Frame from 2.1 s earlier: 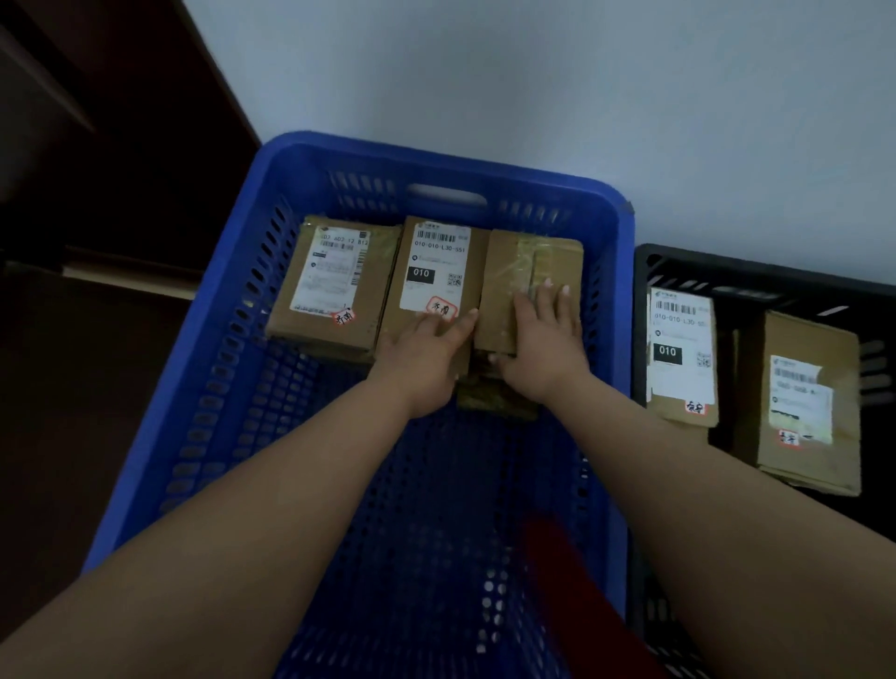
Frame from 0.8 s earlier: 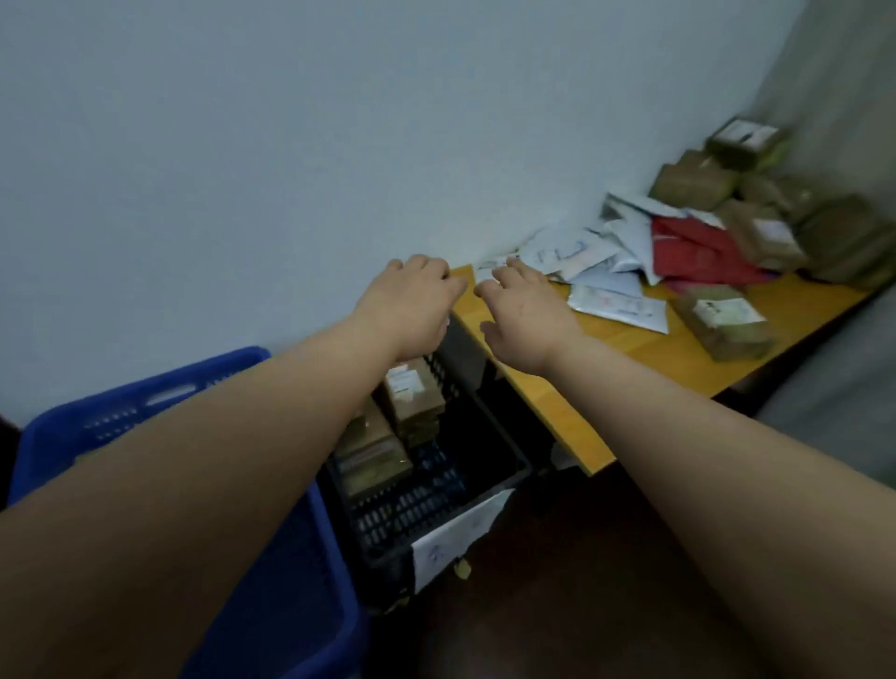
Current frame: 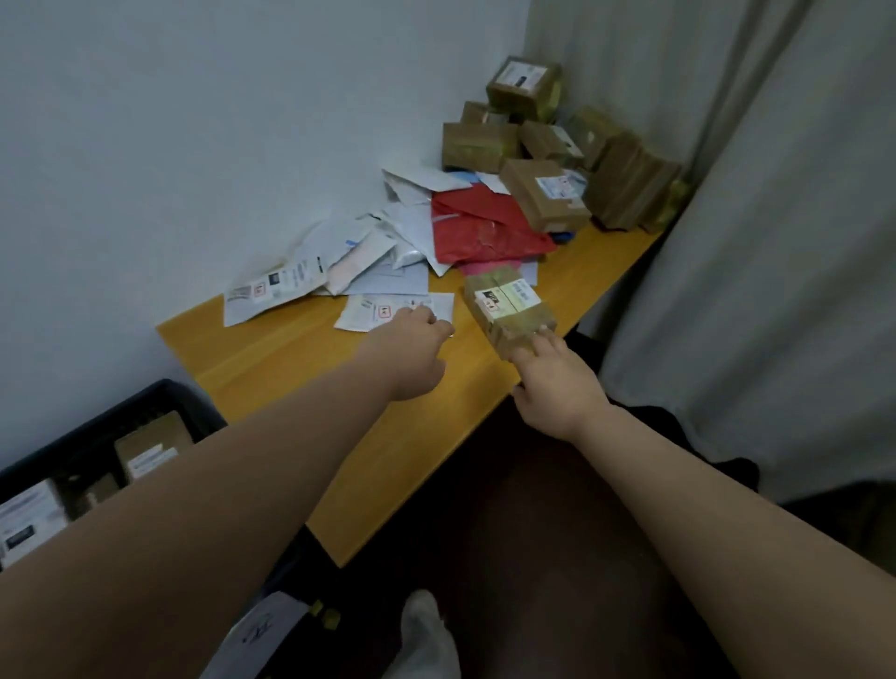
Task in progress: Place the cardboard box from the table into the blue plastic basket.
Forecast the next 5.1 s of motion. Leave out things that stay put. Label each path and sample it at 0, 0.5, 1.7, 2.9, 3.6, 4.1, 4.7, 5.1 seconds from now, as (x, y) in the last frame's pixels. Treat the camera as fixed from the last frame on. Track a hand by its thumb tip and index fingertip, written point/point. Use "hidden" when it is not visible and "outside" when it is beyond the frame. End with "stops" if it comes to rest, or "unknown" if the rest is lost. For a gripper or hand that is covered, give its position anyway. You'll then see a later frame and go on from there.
taped cardboard box with yellowish label: (510, 309) (510, 309) (446, 168) (146, 333) outside outside outside outside
left hand: (446, 356)/(451, 321) (482, 329)/(469, 317) (406, 149)/(359, 153) (60, 336)/outside outside outside outside outside
right hand: (514, 384)/(510, 350) (532, 334)/(542, 316) (482, 170)/(482, 154) (224, 320)/(221, 326) outside outside outside outside

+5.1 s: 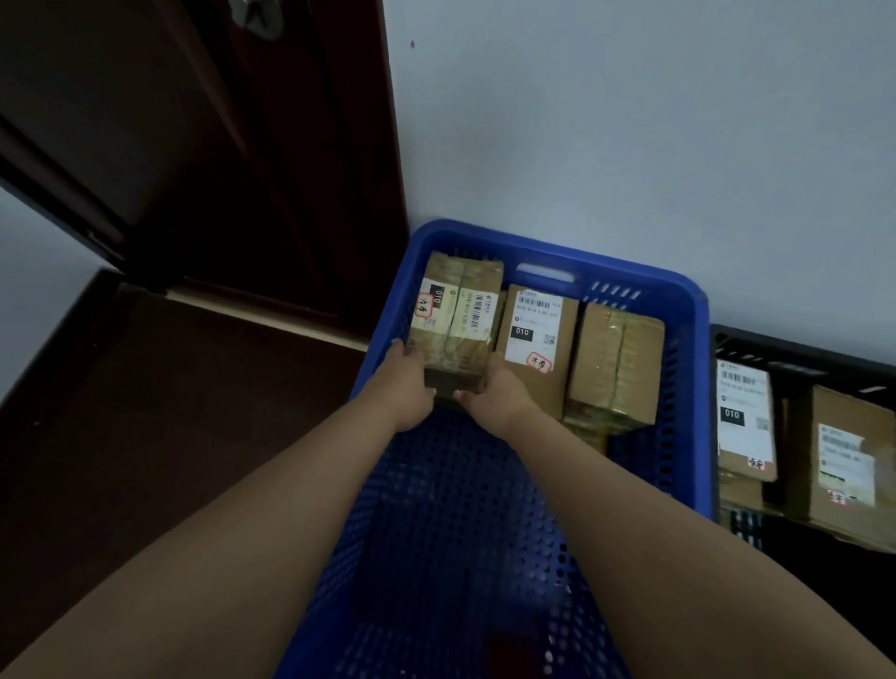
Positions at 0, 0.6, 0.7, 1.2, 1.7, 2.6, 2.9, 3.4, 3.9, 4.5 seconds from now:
left hand: (434, 386)/(416, 336) (474, 432)/(484, 380) (507, 450)/(524, 391) unknown
right hand: (455, 392)/(483, 355) (588, 475)/(597, 393) (657, 507)/(663, 418) unknown

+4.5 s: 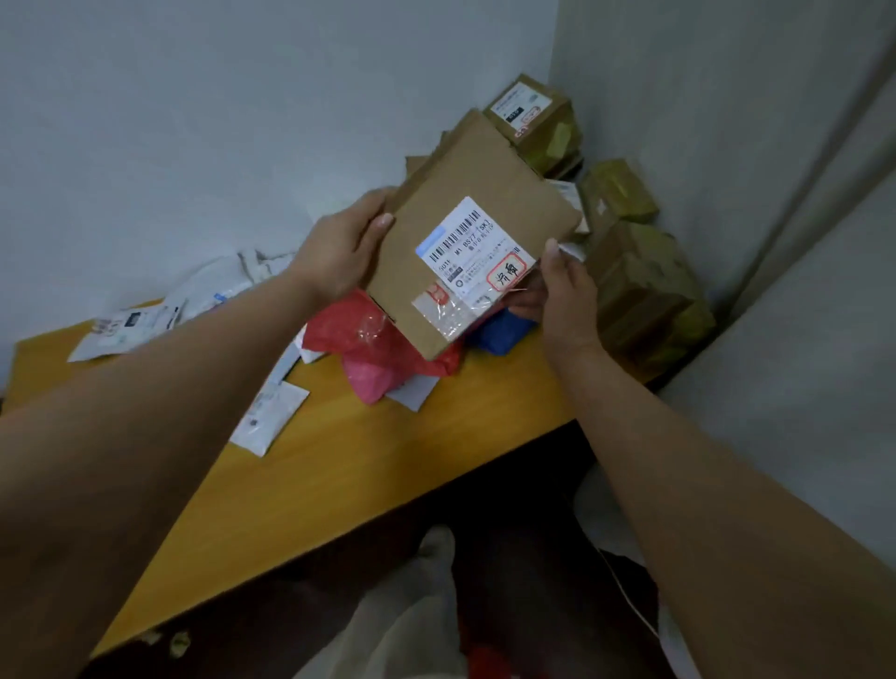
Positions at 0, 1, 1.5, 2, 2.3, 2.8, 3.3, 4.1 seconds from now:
flat cardboard box with blue-marked label: (469, 235) outside outside outside outside outside outside outside
left hand: (386, 214)/(400, 193) outside outside outside outside outside outside outside
right hand: (544, 247)/(525, 257) outside outside outside outside outside outside outside

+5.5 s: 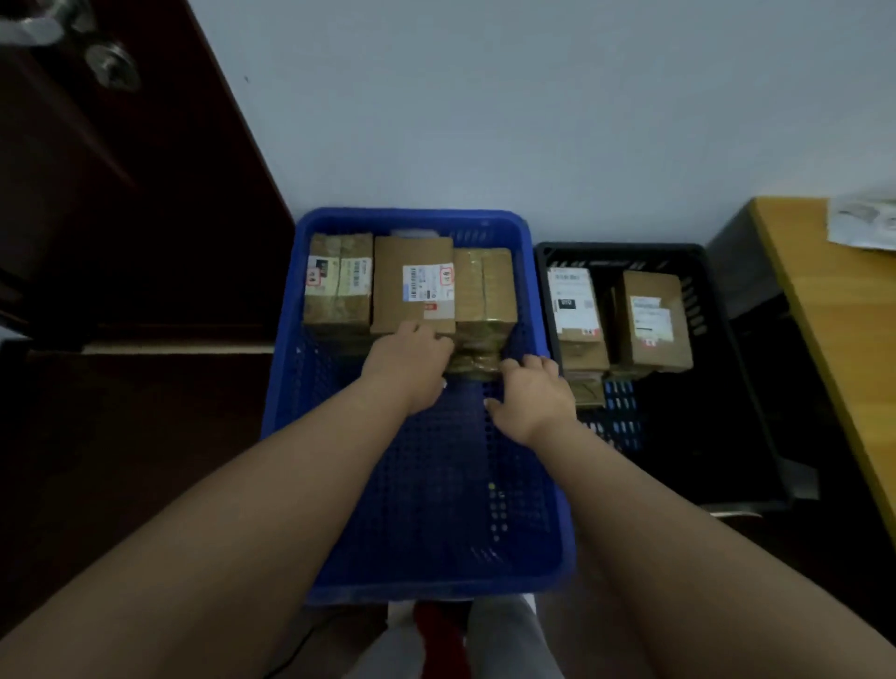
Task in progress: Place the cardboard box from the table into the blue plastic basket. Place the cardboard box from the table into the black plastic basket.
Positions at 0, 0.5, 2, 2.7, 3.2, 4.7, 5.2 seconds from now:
left hand: (445, 374)/(442, 344) (867, 476)/(872, 429) outside outside outside outside outside
right hand: (485, 393)/(505, 364) outside outside outside outside outside outside

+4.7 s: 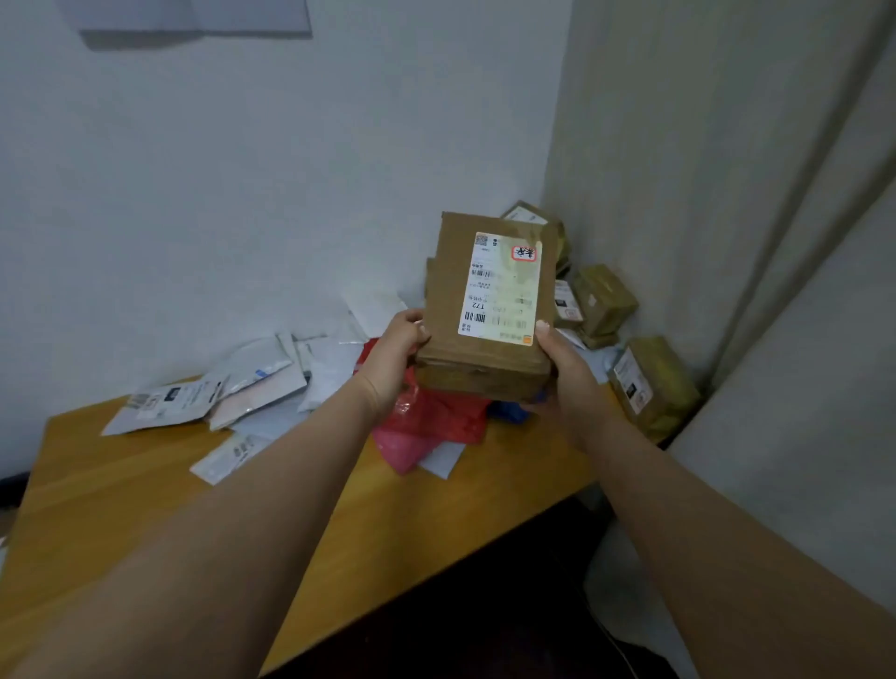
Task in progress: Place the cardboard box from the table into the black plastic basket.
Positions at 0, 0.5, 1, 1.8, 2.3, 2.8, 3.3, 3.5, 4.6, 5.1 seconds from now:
large cardboard box with pale yellow label: (489, 301) (410, 415) (100, 603) outside outside outside outside outside outside outside
left hand: (434, 330)/(441, 315) (363, 426)/(346, 388) (93, 543)/(119, 461) outside outside outside outside outside outside outside
right hand: (536, 323)/(516, 322) (428, 397)/(453, 384) (205, 539)/(196, 451) outside outside outside outside outside outside outside

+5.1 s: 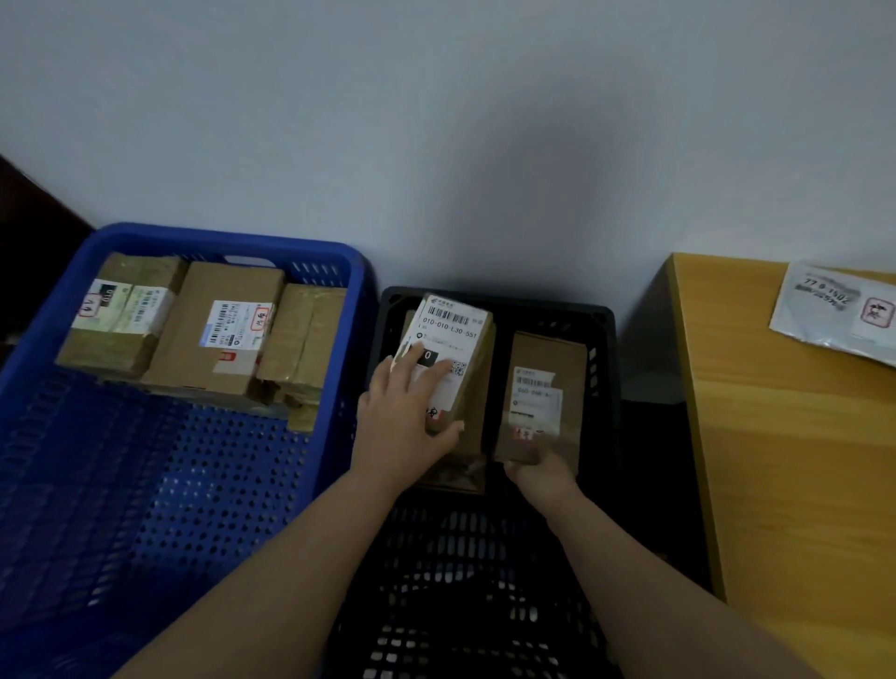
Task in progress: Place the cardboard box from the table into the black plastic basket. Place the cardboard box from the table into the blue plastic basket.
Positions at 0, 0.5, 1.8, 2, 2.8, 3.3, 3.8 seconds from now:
small cardboard box with white 010 label: (444, 358) (476, 337) (571, 370) (567, 358) stops
left hand: (460, 421)/(445, 357) (478, 371)/(447, 323) (479, 450)/(462, 384) (486, 461)/(469, 396) outside unknown
right hand: (509, 461)/(512, 447) (522, 389)/(512, 391) (588, 441)/(575, 365) (587, 447)/(587, 376) outside unknown

